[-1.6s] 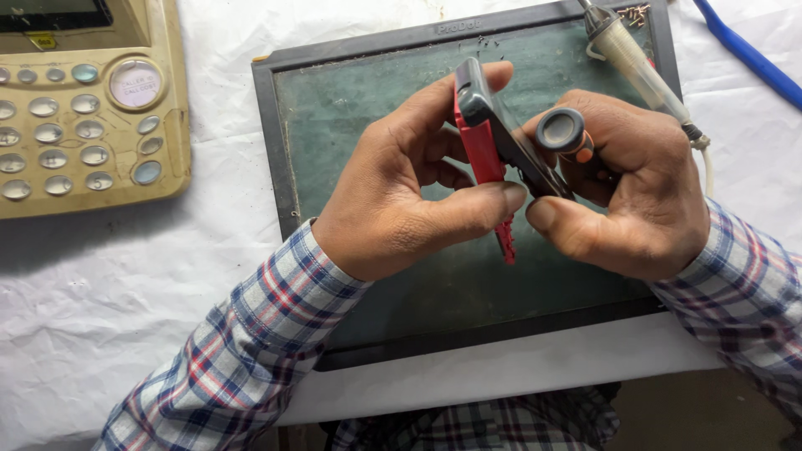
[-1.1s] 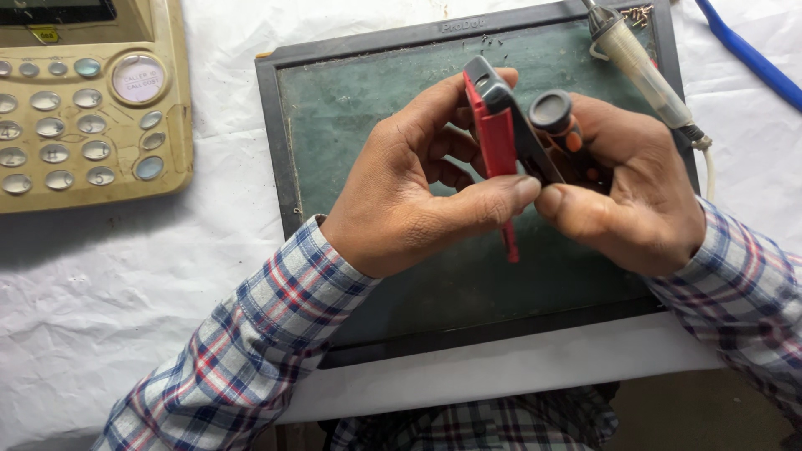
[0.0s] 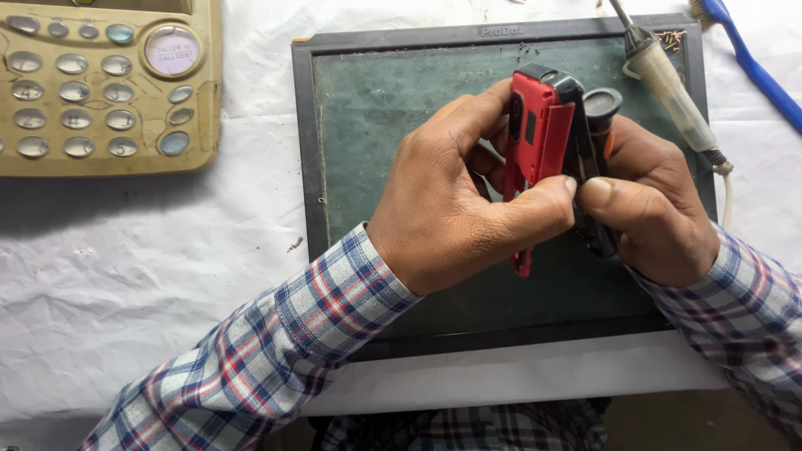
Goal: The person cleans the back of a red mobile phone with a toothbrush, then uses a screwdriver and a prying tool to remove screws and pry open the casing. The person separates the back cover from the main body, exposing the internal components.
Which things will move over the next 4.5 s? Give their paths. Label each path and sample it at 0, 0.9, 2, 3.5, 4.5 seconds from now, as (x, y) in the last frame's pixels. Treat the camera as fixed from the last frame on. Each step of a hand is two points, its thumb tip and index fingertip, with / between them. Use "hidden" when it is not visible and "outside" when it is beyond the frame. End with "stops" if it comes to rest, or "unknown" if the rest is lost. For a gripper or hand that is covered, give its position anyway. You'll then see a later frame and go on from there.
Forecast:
red and black mobile phone: (546, 160) (559, 164) (542, 166) (601, 154) (602, 277)
black and orange screwdriver: (603, 132) (613, 127) (624, 159) (672, 96) (629, 118)
left hand: (565, 194)/(548, 92) (589, 195)/(562, 107) (538, 198)/(553, 155) (562, 199)/(564, 117) (555, 286)/(610, 210)
right hand: (593, 187)/(545, 144) (612, 172)/(566, 141) (561, 226)/(569, 157) (657, 109)/(617, 105) (611, 165)/(608, 122)

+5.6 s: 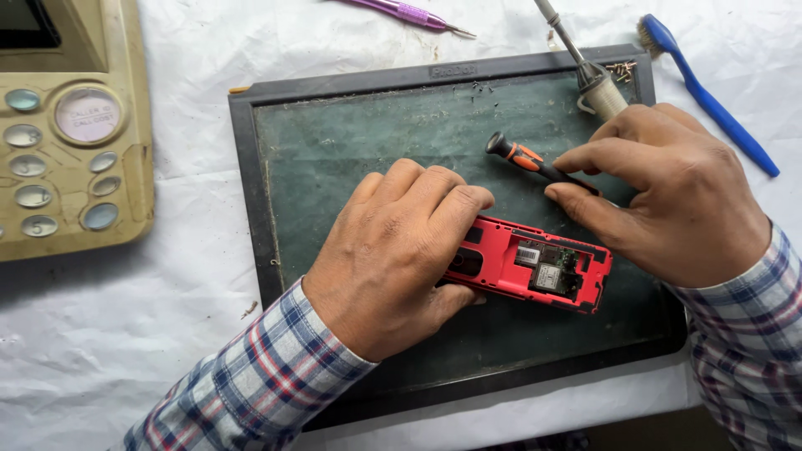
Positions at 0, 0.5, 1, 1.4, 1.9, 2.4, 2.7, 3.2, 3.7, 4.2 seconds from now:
red and black mobile phone: (524, 261) (521, 231) (524, 221) (524, 224) (519, 223) (512, 231) (500, 254) (500, 254) (477, 216) (475, 214)
black and orange screwdriver: (558, 177) (496, 148) stops
purple precision screwdriver: (401, 11) (401, 11) (496, 86) (601, 170) (526, 204) (519, 194) (521, 193) (546, 198) (506, 214) (470, 228)
left hand: (479, 298)/(488, 197) (471, 264)/(485, 151) (458, 254)/(479, 133) (470, 254)/(488, 124) (469, 247)/(489, 118) (462, 226)/(461, 177) (522, 234)/(535, 182) (510, 236)/(510, 209) (466, 242)/(488, 180) (462, 242)/(480, 186)
right hand: (560, 191)/(564, 157) (502, 39)/(563, 46) (556, 21)/outside (531, 226)/(523, 184) (497, 244)/(484, 215) (499, 240)/(482, 209) (505, 235)/(490, 203) (507, 226)/(563, 192) (487, 249)/(548, 224) (487, 257)/(513, 223)

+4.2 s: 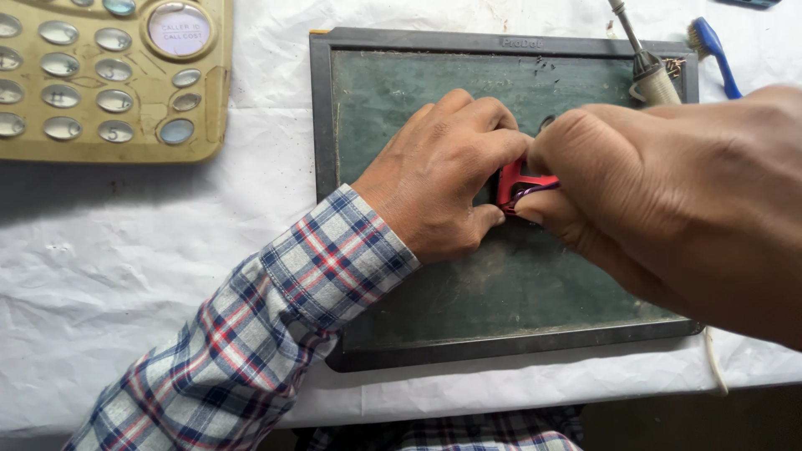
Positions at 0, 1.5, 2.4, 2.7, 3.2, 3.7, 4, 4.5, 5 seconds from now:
red and black mobile phone: (524, 185) hidden (516, 186) (509, 187) (520, 184) (508, 186) (526, 182) (507, 181) (509, 182)
purple precision screwdriver: (536, 187) hidden (524, 200) hidden hidden hidden hidden hidden hidden
left hand: (496, 218)/(523, 164) (524, 204)/(521, 161) (494, 219)/(526, 154) (484, 205)/(524, 153) stops
right hand: (538, 222)/(567, 191) (532, 213)/(516, 196) (563, 217)/(582, 189) (609, 216)/(549, 183) (572, 204)/(606, 178) (581, 231)/(535, 201) (560, 212)/(591, 170) (611, 232)/(522, 188) (606, 224)/(535, 181)

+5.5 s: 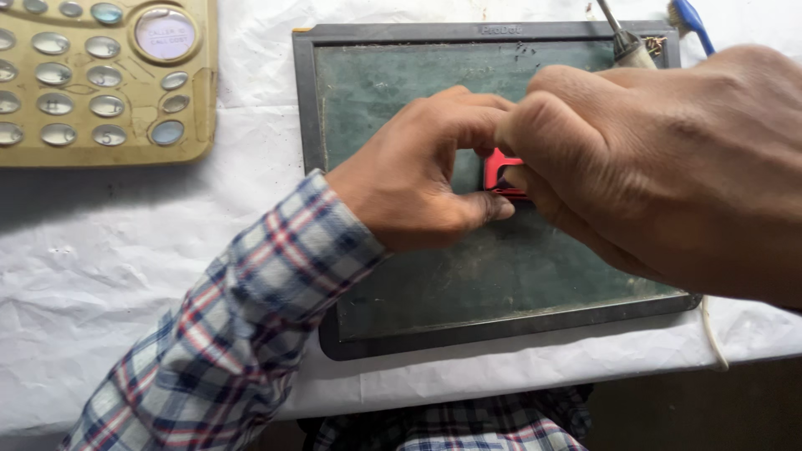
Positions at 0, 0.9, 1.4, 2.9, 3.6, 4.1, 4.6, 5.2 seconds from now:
red and black mobile phone: (505, 169) (551, 174) (543, 125) (538, 121) (542, 118) (544, 120) (544, 119) (533, 100)
purple precision screwdriver: (508, 188) (553, 162) (558, 175) (559, 172) (569, 170) (577, 163) (568, 172) (564, 164)
left hand: (504, 215)/(524, 181) (533, 202)/(524, 165) (536, 211)/(538, 180) (474, 163)/(497, 137) (480, 159)/(499, 137) (480, 158)/(500, 137) (479, 156)/(501, 137) (504, 188)/(545, 161)
right hand: (544, 191)/(535, 145) (580, 163)/(563, 135) (571, 214)/(556, 146) (652, 151)/(602, 136) (584, 166)/(566, 157) (584, 168)/(602, 129) (574, 195)/(596, 134) (571, 154)/(542, 152)

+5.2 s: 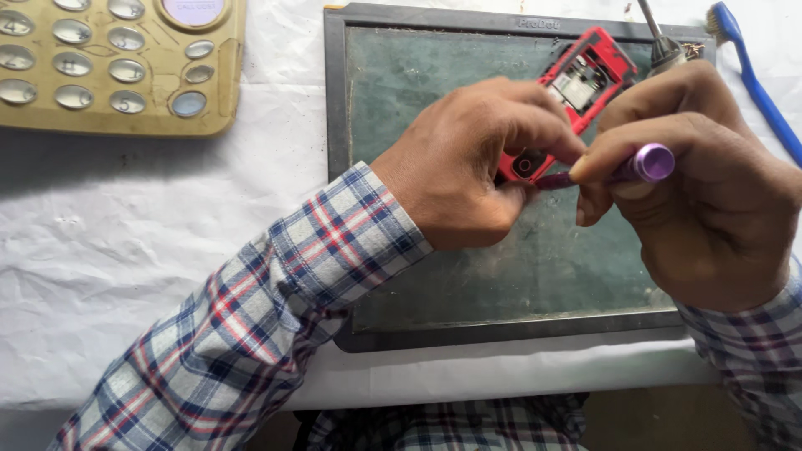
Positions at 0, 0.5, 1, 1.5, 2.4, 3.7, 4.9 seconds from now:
red and black mobile phone: (568, 103) (575, 99) (583, 90) (533, 126) (543, 214) (547, 216) (520, 211)
purple precision screwdriver: (601, 172) (643, 163) (679, 161) (647, 184) (616, 195) (654, 183) (578, 194)
left hand: (528, 191)/(575, 167) (495, 162)/(552, 127) (574, 156)/outside (515, 99)/(484, 31) (526, 253)/(535, 181) (530, 257)/(536, 187) (516, 264)/(536, 174)
right hand: (610, 162)/(579, 157) (659, 173)/(637, 159) (670, 181)/(698, 143) (659, 193)/(672, 171) (648, 209)/(702, 208) (636, 235)/(647, 151) (636, 214)/(650, 193)

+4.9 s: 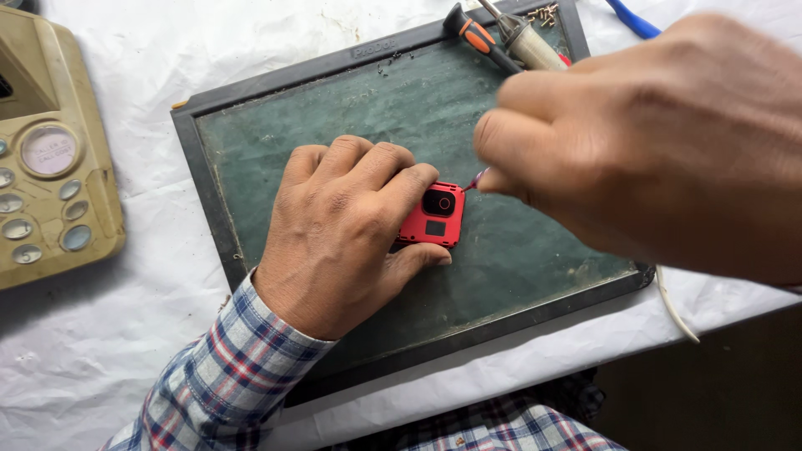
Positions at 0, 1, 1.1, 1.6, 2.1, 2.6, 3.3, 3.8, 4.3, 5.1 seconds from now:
red and black mobile phone: (429, 213) (431, 211) (431, 211) (432, 212) (431, 210) (413, 217) (415, 228) stops
purple precision screwdriver: (480, 180) hidden hidden hidden (519, 155) (570, 86) (548, 147) (534, 152) (522, 177) (513, 151)
left hand: (443, 264)/(429, 175) (447, 261)/(428, 175) (447, 262)/(427, 174) (447, 261)/(431, 171) (447, 261)/(429, 173) (416, 264)/(409, 181) (420, 275)/(410, 197) stops
right hand: (537, 185)/(550, 159) (546, 199)/(495, 176) (532, 199)/(491, 177) (522, 213)/(483, 163) (554, 165)/(545, 147) (590, 67)/(582, 87) (507, 165)/(528, 139) (485, 178)/(513, 141) (495, 198)/(510, 138) (502, 184)/(496, 123)

